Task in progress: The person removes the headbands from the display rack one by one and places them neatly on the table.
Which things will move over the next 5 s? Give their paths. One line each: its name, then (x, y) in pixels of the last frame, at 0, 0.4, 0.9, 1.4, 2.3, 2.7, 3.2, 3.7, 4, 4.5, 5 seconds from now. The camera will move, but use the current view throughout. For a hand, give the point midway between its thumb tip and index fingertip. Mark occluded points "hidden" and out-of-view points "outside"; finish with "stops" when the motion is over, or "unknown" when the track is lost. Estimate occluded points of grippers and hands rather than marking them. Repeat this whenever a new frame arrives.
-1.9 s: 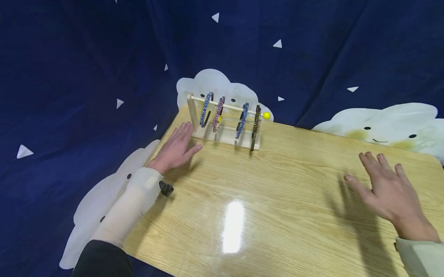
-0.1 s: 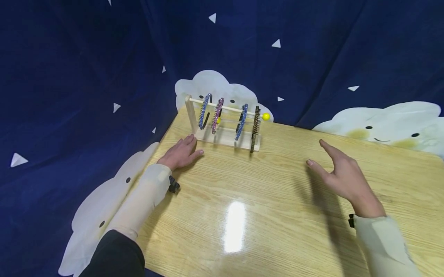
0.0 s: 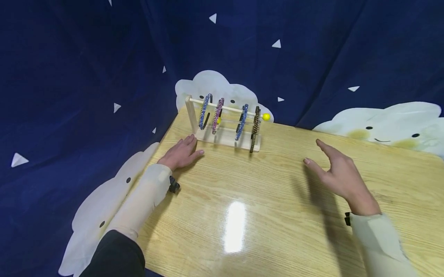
dark brown toothed headband: (255, 127) (255, 127) (255, 127) (255, 127) (255, 127) (256, 125) (256, 124) (256, 123) (258, 121) (260, 116) (261, 108)
right hand: (313, 150) (302, 146) (292, 140) (281, 137) (260, 133) (256, 130) (256, 131) (258, 130) (259, 128) (260, 126) (262, 120)

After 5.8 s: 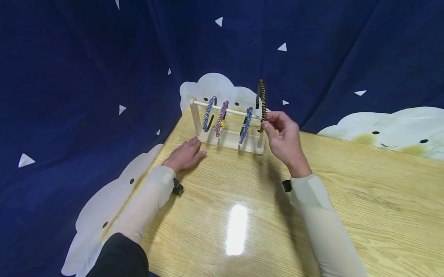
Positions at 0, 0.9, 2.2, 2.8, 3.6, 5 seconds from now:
dark brown toothed headband: (263, 102) (220, 138) (219, 184) (220, 183) stops
right hand: (266, 121) (243, 152) (240, 182) (238, 181) (240, 181) (241, 160)

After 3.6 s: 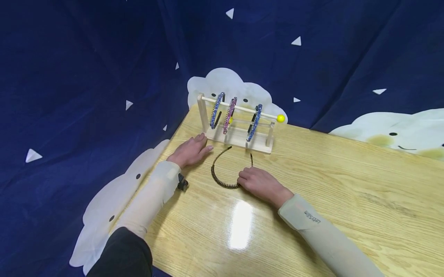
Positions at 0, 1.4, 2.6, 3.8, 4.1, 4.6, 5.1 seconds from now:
blue beaded headband: (255, 123) (255, 123) (256, 120) (260, 113) (261, 110) (260, 105) (265, 99)
right hand: (246, 180) (248, 159) (254, 130) (258, 127) (259, 124) (259, 121) (263, 118)

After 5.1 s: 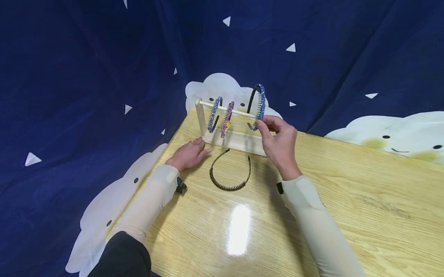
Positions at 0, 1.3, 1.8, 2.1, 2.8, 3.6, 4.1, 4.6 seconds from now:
blue beaded headband: (262, 103) (247, 134) (246, 159) (251, 169) (262, 188) (267, 191) stops
right hand: (259, 121) (263, 149) (269, 168) (273, 174) (281, 188) (285, 192) stops

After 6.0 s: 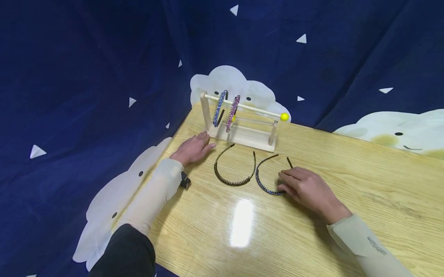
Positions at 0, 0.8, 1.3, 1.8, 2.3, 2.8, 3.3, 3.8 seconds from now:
pink beaded headband: (233, 113) (233, 113) (233, 113) (233, 113) (233, 111) (233, 111) (235, 110) (240, 105)
right hand: (279, 181) (264, 145) (251, 134) (241, 127) (232, 122) (228, 120) (231, 118) (237, 112)

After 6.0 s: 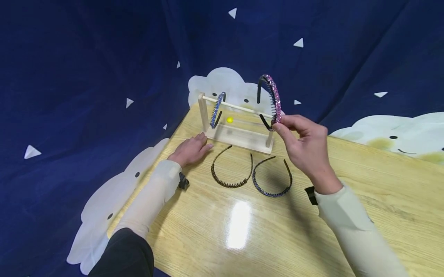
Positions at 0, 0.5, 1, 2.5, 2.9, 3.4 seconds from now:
pink beaded headband: (274, 97) (279, 134) (288, 153) (306, 183) (308, 190) (307, 196)
right hand: (276, 125) (293, 155) (312, 172) (336, 191) (333, 197) (331, 202)

